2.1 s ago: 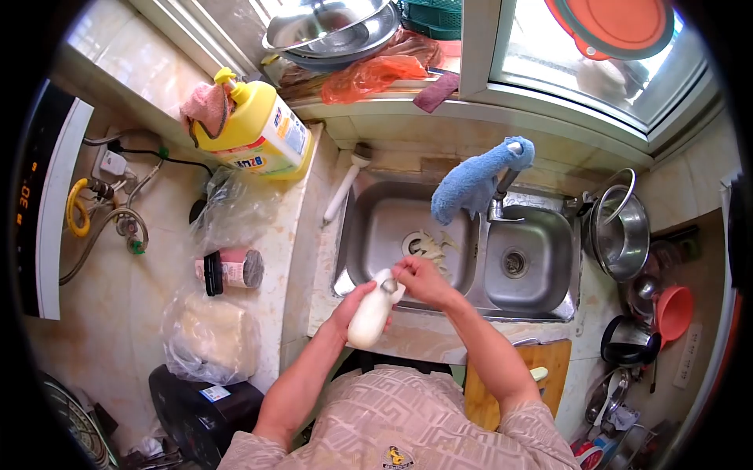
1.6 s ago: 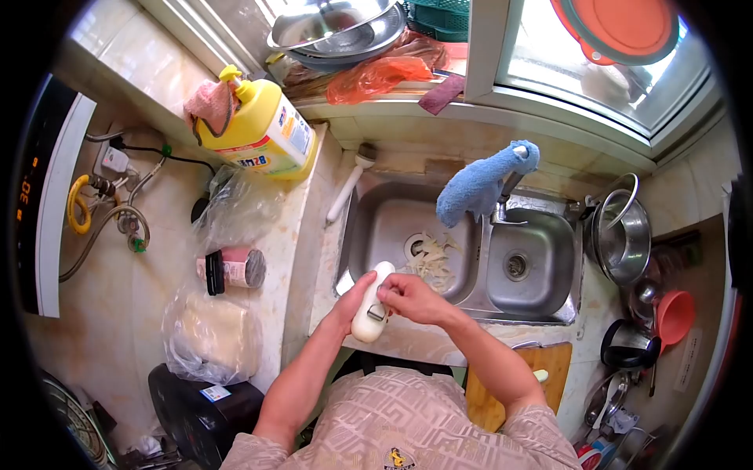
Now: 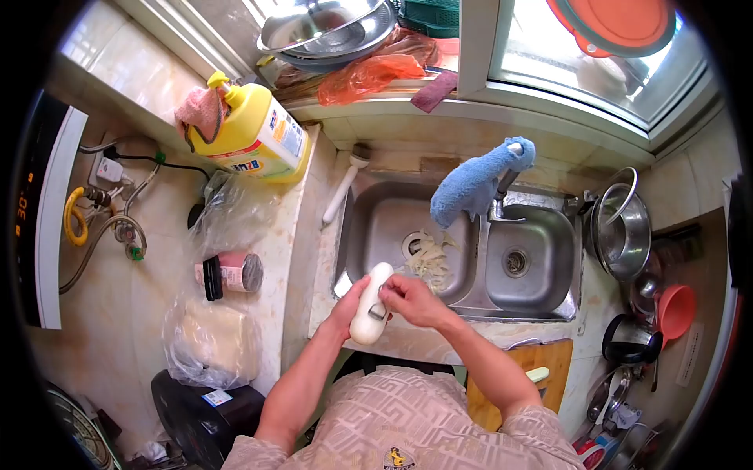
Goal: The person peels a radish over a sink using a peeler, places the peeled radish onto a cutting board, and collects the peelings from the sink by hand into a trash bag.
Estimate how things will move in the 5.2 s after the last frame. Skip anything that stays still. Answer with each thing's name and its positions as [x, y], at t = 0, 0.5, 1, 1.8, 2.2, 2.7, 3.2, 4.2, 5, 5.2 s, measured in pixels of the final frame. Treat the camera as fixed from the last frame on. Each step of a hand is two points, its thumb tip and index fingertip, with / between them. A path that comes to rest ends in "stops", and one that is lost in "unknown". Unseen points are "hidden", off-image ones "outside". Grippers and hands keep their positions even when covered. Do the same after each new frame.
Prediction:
large white radish: [372, 304] [376, 322] [390, 314] [389, 309] [386, 309] [383, 309] [372, 292] [394, 325] [390, 301] [390, 304]
small metal peeler: [380, 308] [414, 287] [404, 296] [401, 294] [403, 293] [428, 283] [424, 302] [415, 306] [397, 296] [426, 283]
left hand: [365, 279]/[390, 288] [390, 329]/[389, 300] [398, 332]/[397, 305] [399, 327]/[395, 299] [394, 325]/[391, 297] [395, 323]/[389, 294] [367, 284]/[366, 272] [414, 326]/[410, 302] [402, 320]/[389, 298] [401, 322]/[386, 299]
right hand: [387, 286]/[388, 290] [411, 273]/[414, 279] [407, 280]/[410, 289] [409, 273]/[411, 280] [413, 273]/[415, 280] [424, 266]/[426, 277] [438, 276]/[429, 283] [418, 290]/[422, 291] [405, 279]/[408, 284] [421, 270]/[423, 276]

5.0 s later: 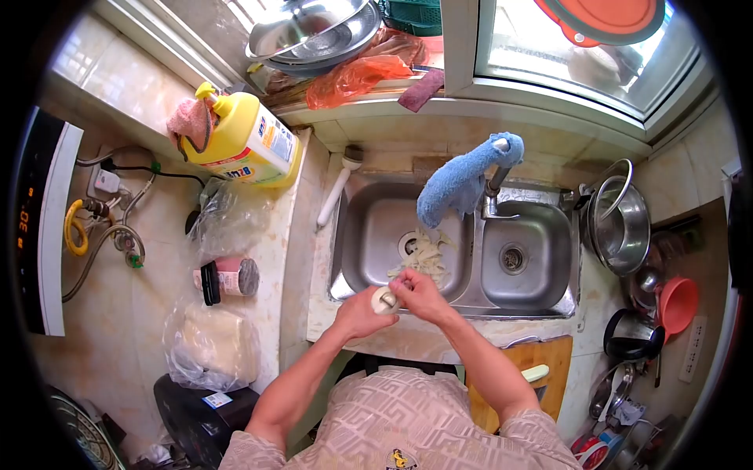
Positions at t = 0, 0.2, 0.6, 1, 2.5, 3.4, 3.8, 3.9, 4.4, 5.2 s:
large white radish: [382, 302] [382, 304] [383, 303] [385, 302] [389, 287] [380, 297] [377, 313] [380, 317] [384, 317] [379, 330]
small metal peeler: [389, 297] [419, 283] [415, 284] [413, 289] [411, 271] [416, 280] [416, 286] [400, 291] [419, 290] [412, 284]
left hand: [395, 320]/[382, 298] [394, 322]/[379, 300] [394, 323]/[380, 301] [388, 319]/[377, 297] [388, 296]/[386, 274] [389, 304]/[381, 281] [390, 316]/[380, 291] [393, 320]/[384, 296] [392, 335]/[390, 305] [380, 312]/[394, 303]
right hand: [397, 279]/[400, 284] [413, 270]/[415, 277] [412, 272]/[414, 278] [416, 271]/[418, 277] [415, 260]/[419, 268] [420, 267]/[424, 275] [419, 266]/[422, 274] [410, 275]/[411, 282] [416, 274]/[420, 280] [418, 273]/[419, 278]

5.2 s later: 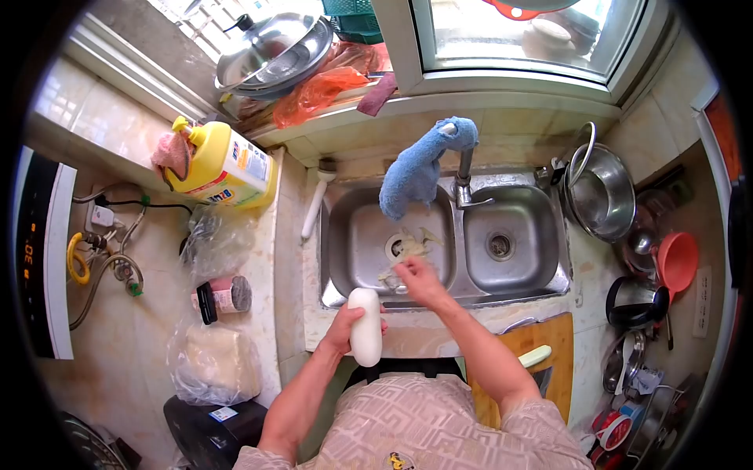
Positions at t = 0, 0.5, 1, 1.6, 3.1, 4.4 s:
large white radish: [365, 327] [362, 328] [359, 321] [364, 323] [349, 322] [342, 324]
small metal peeler: [393, 280] [401, 282] [399, 275] [404, 263] [422, 236] [392, 220]
left hand: [362, 309]/[377, 299] [344, 306]/[375, 300] [337, 291]/[376, 289] [351, 294]/[384, 296] [335, 295]/[372, 293] [323, 298]/[355, 295]
right hand: [396, 268]/[399, 273] [398, 267]/[401, 274] [396, 260]/[400, 268] [398, 254]/[399, 260] [432, 231]/[434, 234] [399, 227]/[406, 223]

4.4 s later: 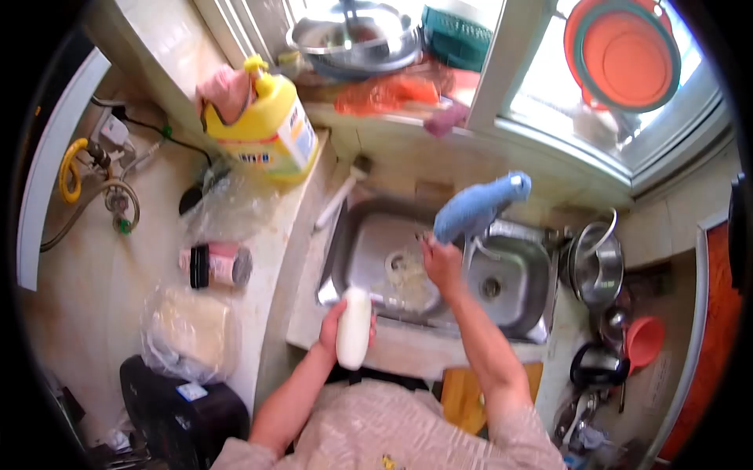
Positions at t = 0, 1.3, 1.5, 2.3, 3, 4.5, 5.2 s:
large white radish: [353, 328] [354, 331] [371, 330] [403, 328] [356, 315] [550, 280] [561, 276]
small metal peeler: [420, 240] [485, 250] [459, 266] [363, 283] [261, 295] [253, 302] [253, 302]
left hand: [342, 298]/[372, 302] [344, 303]/[371, 308] [363, 299]/[390, 306] [401, 300]/[423, 311] [345, 298]/[368, 305] [555, 285]/[549, 269] [572, 278]/[571, 264]
right hand: [425, 248]/[432, 246] [492, 242]/[491, 246] [465, 279]/[467, 278] [467, 294]/[468, 297] [263, 293]/[271, 300] [547, 293]/[538, 286] [556, 288]/[543, 282]

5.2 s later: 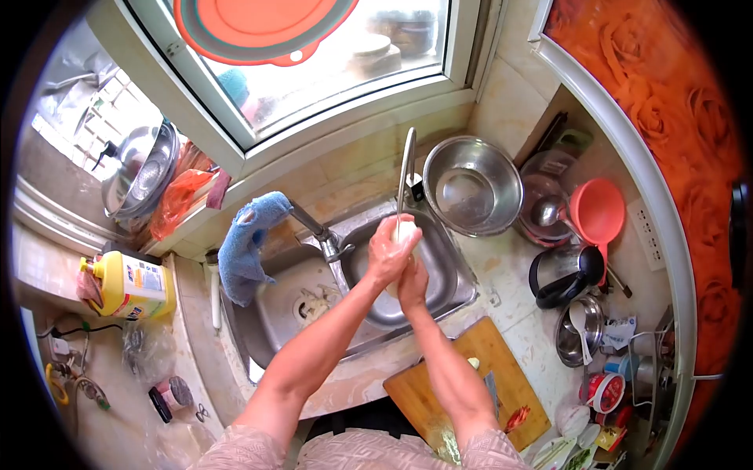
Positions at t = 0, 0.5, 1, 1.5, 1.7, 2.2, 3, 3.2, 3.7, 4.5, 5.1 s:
large white radish: [404, 239] [387, 238] [396, 257] [286, 314] [267, 329] [233, 312] [239, 318] [207, 340] [221, 330] [247, 337] [465, 397]
left hand: [414, 233]/[405, 219] [408, 242]/[387, 221] [415, 256]/[403, 232] [300, 311]/[289, 298] [273, 320]/[261, 308] [221, 304]/[230, 299] [243, 321]/[239, 313] [222, 332]/[228, 321] [233, 332]/[252, 321] [251, 334]/[246, 324] [275, 348]/[272, 341]
right hand: [408, 255]/[397, 255] [414, 229]/[384, 234] [400, 255]/[385, 268] [397, 194]/[398, 197] [391, 207]/[396, 209] [242, 338]/[245, 317] [250, 350]/[258, 326] [231, 364]/[224, 328] [232, 350]/[239, 328] [254, 367]/[256, 340] [444, 399]/[469, 395]

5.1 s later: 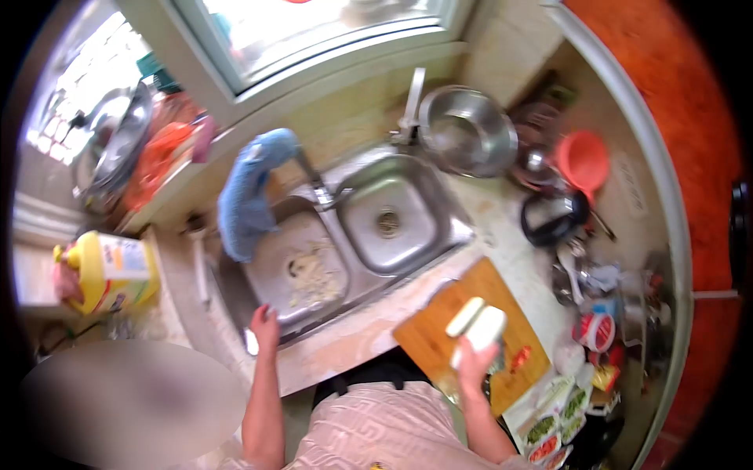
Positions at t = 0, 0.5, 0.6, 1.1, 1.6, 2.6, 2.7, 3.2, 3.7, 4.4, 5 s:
large white radish: [481, 334] [478, 328] [477, 328] [463, 312] stops
pile of radish peelings: [312, 276] [312, 276] [319, 274] [318, 285] [306, 294] [325, 298] [318, 298] [324, 299] [322, 301] [307, 319] [308, 285]
left hand: [272, 312]/[267, 306] [299, 269]/[285, 258] [308, 259]/[291, 246] [303, 247]/[299, 239] [285, 284]/[282, 277] [300, 327]/[292, 327] [309, 320]/[302, 321] [309, 296]/[310, 292] [321, 304]/[322, 304] [295, 312]/[297, 315] [298, 301]/[298, 297]
right hand: [463, 338]/[484, 332] [467, 333]/[494, 324] [470, 332]/[494, 323] [325, 272]/[323, 263] [324, 284]/[317, 277] [328, 276]/[328, 276] [329, 284]/[331, 283] [322, 283]/[324, 281] [311, 299]/[321, 296] [295, 322]/[306, 318] [296, 271]/[294, 277]

